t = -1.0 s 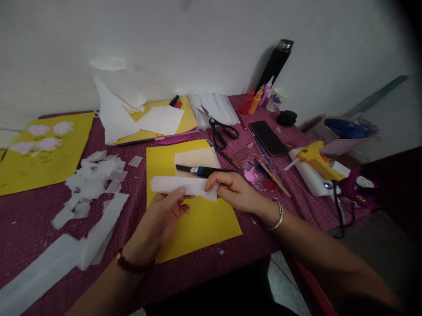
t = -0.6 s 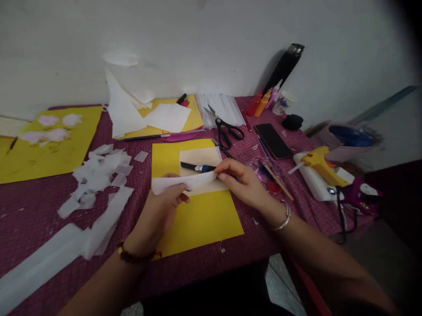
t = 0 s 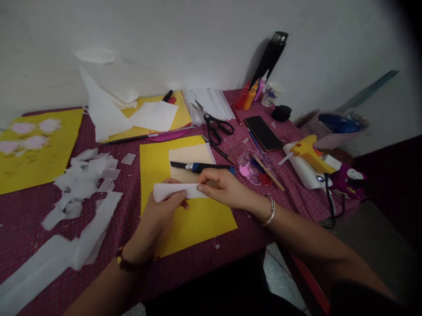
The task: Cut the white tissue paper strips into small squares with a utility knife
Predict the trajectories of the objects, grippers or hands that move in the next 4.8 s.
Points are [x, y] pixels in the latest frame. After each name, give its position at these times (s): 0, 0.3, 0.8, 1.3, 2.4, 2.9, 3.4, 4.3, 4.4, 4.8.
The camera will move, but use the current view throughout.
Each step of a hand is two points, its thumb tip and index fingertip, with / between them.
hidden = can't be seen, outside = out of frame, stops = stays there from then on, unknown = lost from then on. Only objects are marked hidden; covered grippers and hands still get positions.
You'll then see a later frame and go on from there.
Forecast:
white tissue paper strip: [181, 190] [185, 193] [186, 223] [191, 212] [147, 173] [135, 172] [134, 173] [140, 179] stops
blue and black utility knife: [202, 168] [202, 168] [202, 168] [202, 168] [200, 168] [199, 163] [195, 170] [190, 173] stops
left hand: [189, 193]/[184, 190] [173, 192]/[179, 180] [199, 209]/[195, 218] [187, 207]/[180, 217] [159, 172]/[155, 170] [139, 169]/[136, 167] [139, 170]/[135, 170] [164, 178]/[159, 179] unknown
right hand: [197, 188]/[200, 191] [200, 188]/[204, 193] [199, 209]/[202, 211] [201, 205]/[206, 204] [207, 173]/[206, 174] [213, 171]/[202, 160] [211, 174]/[197, 166] [209, 178]/[194, 169] stops

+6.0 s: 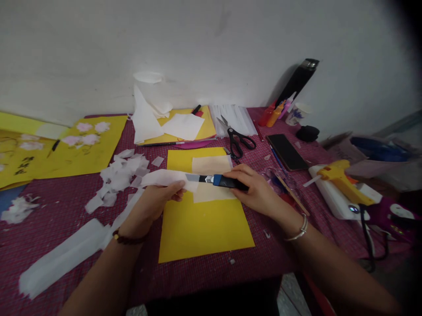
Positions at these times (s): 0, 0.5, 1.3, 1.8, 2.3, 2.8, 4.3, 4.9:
white tissue paper strip: [169, 178] [172, 180] [177, 183] [176, 183] [180, 186] [181, 187] [192, 187] [183, 188]
blue and black utility knife: [218, 180] [217, 181] [213, 186] [219, 183] [216, 187] stops
left hand: [184, 183]/[183, 188] [189, 187]/[183, 197] [194, 192]/[185, 205] [189, 196]/[183, 202] [194, 196]/[187, 202] [198, 195]/[191, 204] [198, 187]/[200, 206] [193, 192]/[191, 209]
right hand: [234, 187]/[221, 177] [234, 188]/[221, 177] [229, 192]/[217, 183] [233, 190]/[222, 180] [230, 193]/[219, 183] [228, 195]/[216, 185] [231, 191]/[218, 182] [231, 191]/[220, 182]

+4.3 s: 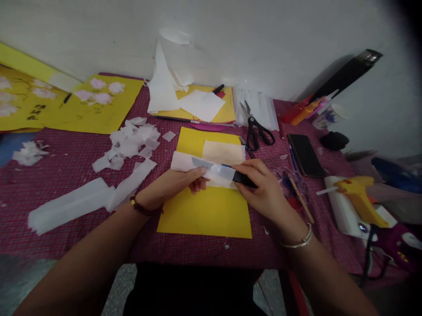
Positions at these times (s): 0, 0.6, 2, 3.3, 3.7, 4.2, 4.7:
white tissue paper strip: [201, 168] [192, 167] [199, 171] [207, 171] [212, 176] [209, 179] [210, 181]
left hand: [207, 169]/[205, 188] [203, 173]/[196, 189] [210, 185]/[209, 182] [204, 172]/[197, 181] [209, 178]/[202, 187] [205, 173]/[200, 182] [203, 177]/[200, 185]

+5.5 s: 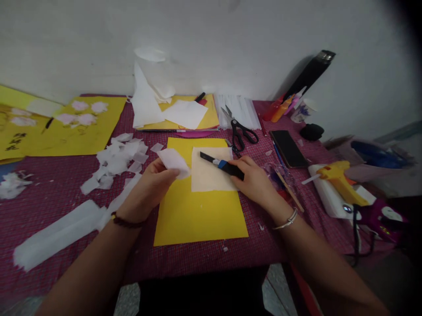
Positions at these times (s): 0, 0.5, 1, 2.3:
white tissue paper strip: [174, 162] [198, 173] [173, 173] [145, 198]
left hand: [182, 171]/[181, 161] [200, 179]/[201, 171] unknown
right hand: [234, 175]/[226, 163] [211, 179]/[207, 165] [175, 162]/[176, 146] [162, 179]/[151, 173]

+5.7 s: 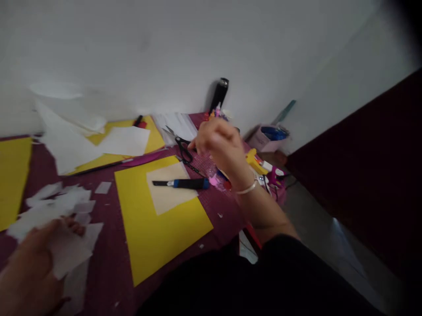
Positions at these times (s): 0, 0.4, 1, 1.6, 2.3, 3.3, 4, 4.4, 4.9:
white tissue paper strip: hidden [60, 242] [21, 239] [38, 236] [34, 238] [34, 240] [31, 234] [28, 237] [37, 237]
black-handled scissors: [181, 143] [169, 159] [142, 195] [122, 202] [119, 196] [109, 207] [111, 199] [109, 205] [110, 207]

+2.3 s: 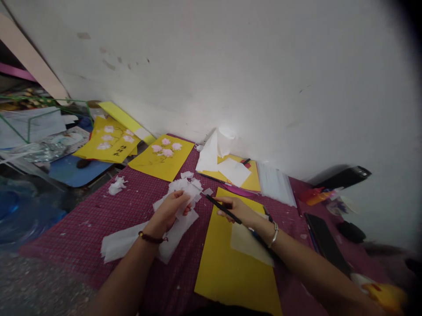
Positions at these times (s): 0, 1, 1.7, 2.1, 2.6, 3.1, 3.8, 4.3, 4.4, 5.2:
black-handled scissors: [218, 205] [213, 207] [214, 202] [215, 207] [214, 208] [214, 209] [214, 209] [215, 212] [213, 211] [231, 235]
left hand: [194, 197]/[190, 199] [193, 197]/[191, 199] [190, 195]/[186, 197] [188, 191]/[185, 194] [192, 196]/[189, 199] [192, 195]/[189, 199] [195, 196]/[191, 198] [195, 197]/[190, 201] [194, 196]/[189, 200] [185, 205]/[184, 208]
right hand: [216, 214]/[209, 201] [219, 220]/[208, 207] [219, 212]/[211, 200] [221, 219]/[208, 209] [218, 218]/[207, 208] [218, 218]/[208, 210] [219, 219]/[208, 210] [214, 222]/[205, 207] [214, 222]/[205, 207] [246, 249]/[234, 249]

